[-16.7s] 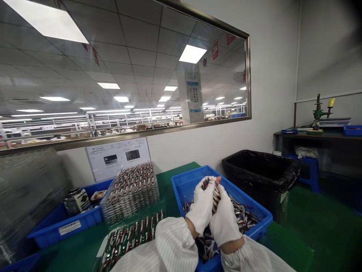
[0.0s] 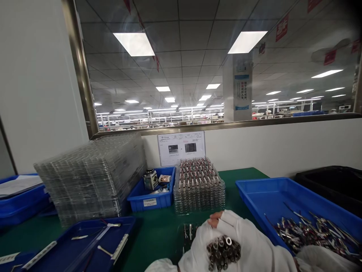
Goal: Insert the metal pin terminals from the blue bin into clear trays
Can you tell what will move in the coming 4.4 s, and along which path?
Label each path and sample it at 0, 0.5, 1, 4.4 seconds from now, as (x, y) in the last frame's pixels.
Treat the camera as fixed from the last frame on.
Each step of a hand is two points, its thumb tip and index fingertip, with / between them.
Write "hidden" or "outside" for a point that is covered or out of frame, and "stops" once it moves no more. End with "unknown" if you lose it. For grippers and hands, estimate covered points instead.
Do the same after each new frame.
left hand: (227, 230)/(231, 228) (226, 220)/(229, 218) (222, 225)/(233, 231) unknown
right hand: (225, 250)/(210, 221) (215, 233)/(208, 220) (219, 222)/(214, 216) (211, 235)/(206, 223)

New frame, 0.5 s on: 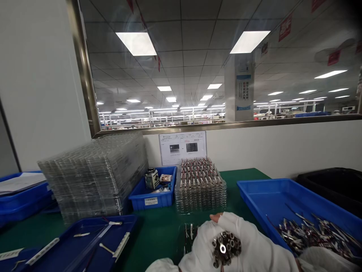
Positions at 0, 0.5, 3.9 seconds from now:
left hand: (227, 220)/(231, 218) (224, 225)/(234, 232) unknown
right hand: (216, 233)/(210, 220) (220, 222)/(216, 216) (212, 235)/(208, 222)

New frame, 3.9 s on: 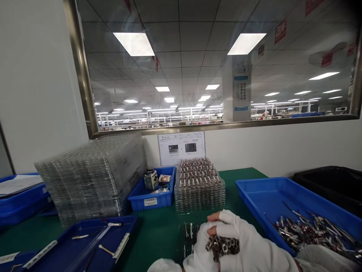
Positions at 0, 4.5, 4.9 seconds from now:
bundle of metal pin terminals: (223, 246) (222, 233) (226, 238)
right hand: (212, 233)/(207, 221) (238, 195)/(223, 202) (228, 219)/(223, 209)

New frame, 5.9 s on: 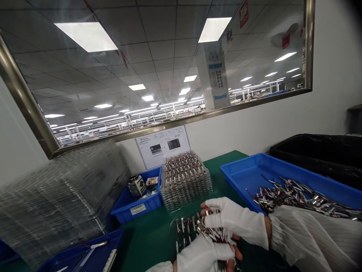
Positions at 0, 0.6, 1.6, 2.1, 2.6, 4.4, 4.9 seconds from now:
bundle of metal pin terminals: (215, 232) (215, 232) (216, 233) (212, 230) (211, 230) (198, 211) (198, 209)
left hand: (232, 250)/(236, 237) (233, 253)/(239, 253) (235, 254)/(239, 243) (226, 240)/(232, 245) (208, 215)/(211, 205) unknown
right hand: (208, 217)/(204, 206) (207, 225)/(201, 214) (211, 222)/(202, 217) (208, 215)/(201, 215) (211, 206)/(202, 195) (208, 210)/(204, 201) (210, 206)/(208, 207)

